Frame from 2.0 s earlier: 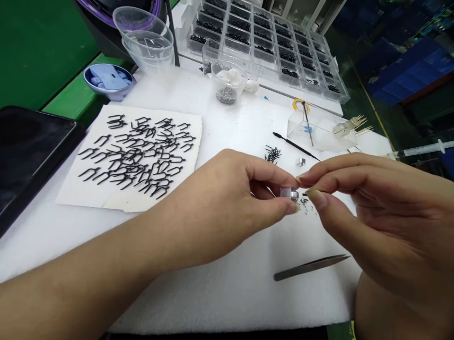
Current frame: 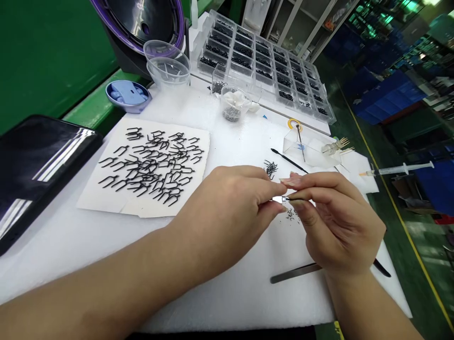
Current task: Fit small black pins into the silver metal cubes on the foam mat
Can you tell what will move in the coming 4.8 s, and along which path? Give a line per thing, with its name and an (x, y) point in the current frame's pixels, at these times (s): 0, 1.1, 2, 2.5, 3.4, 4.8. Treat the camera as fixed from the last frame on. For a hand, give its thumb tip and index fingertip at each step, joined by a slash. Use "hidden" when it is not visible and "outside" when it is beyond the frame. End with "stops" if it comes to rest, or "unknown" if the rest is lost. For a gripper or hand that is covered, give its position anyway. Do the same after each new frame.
silver metal cube: (279, 199) (286, 203) (285, 201) (278, 206) hidden (257, 200)
small black U-shaped pin: (287, 198) (293, 207) (292, 206) (285, 212) (288, 211) (316, 185)
left hand: (277, 202)/(284, 204) (280, 199)/(285, 207) (275, 198)/(286, 202) (267, 200)/(277, 205) (263, 206)/(277, 205) (260, 201)/(267, 199)
right hand: (295, 202)/(291, 199) (299, 210)/(293, 205) (299, 209)/(291, 205) (293, 212)/(284, 209) (291, 212)/(282, 205) (323, 183)/(314, 182)

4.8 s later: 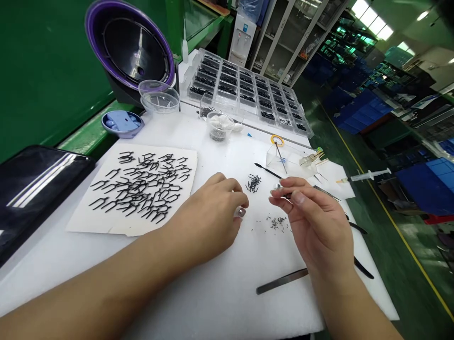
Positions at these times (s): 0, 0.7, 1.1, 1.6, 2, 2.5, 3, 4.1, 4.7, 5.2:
silver metal cube: (240, 212) hidden hidden hidden hidden hidden (259, 210) stops
small black U-shaped pin: (285, 196) (268, 193) (264, 194) (259, 188) (260, 189) (260, 188) (262, 193) (265, 197) (262, 199) (261, 200)
left hand: (243, 214)/(251, 211) (273, 204)/(273, 201) (261, 194)/(258, 206) (252, 194)/(251, 207) (252, 196)/(249, 205) (253, 194)/(249, 204) (257, 197)/(254, 205) (263, 199)/(264, 207) (257, 198)/(256, 206) (249, 204)/(251, 208)
right hand: (291, 194)/(283, 193) (274, 190)/(265, 193) (270, 188)/(265, 194) (262, 193)/(260, 198) (261, 195)/(257, 202) (261, 196)/(254, 197) (270, 203)/(263, 208) (261, 213)/(270, 202) (265, 210)/(273, 209) (271, 210)/(261, 204)

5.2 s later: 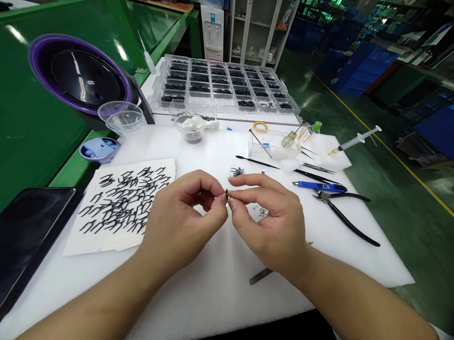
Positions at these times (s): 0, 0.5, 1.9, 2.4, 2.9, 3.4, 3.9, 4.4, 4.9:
silver metal cube: (262, 173) hidden hidden (246, 184) (232, 194) (232, 197) (232, 200) (233, 198) (238, 195)
small black U-shaped pin: (227, 195) (230, 188) (226, 186) (229, 196) (228, 200) (229, 202) (228, 204) (229, 203) (231, 200)
left hand: (220, 200)/(220, 204) (231, 193)/(224, 190) (232, 190)/(222, 192) (220, 198)/(227, 203) (221, 201)/(229, 202) (221, 206)/(228, 205) (221, 207)/(226, 206) (220, 207)/(225, 206) (220, 201)/(226, 204)
right hand: (236, 202)/(224, 199) (238, 195)/(230, 200) (263, 176)/(255, 178) (254, 187)/(246, 173) (241, 196)/(234, 183) (241, 202)/(234, 188) (238, 204)/(232, 190) (236, 200)/(232, 189) (241, 196)/(236, 185)

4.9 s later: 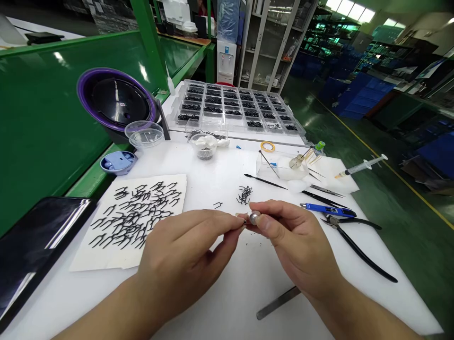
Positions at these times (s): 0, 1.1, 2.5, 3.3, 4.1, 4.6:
silver metal cube: (254, 218) (275, 200) (270, 192) stops
small black U-shaped pin: (245, 222) (237, 209) (212, 188) (214, 191) (217, 193) (224, 199)
left hand: (235, 223)/(241, 226) (239, 212)/(239, 212) (220, 196)/(215, 193) (217, 199)/(216, 196) (223, 200)/(222, 200) (227, 200)/(221, 208)
right hand: (256, 219)/(250, 207) (278, 207)/(277, 191) (273, 197)/(269, 185) stops

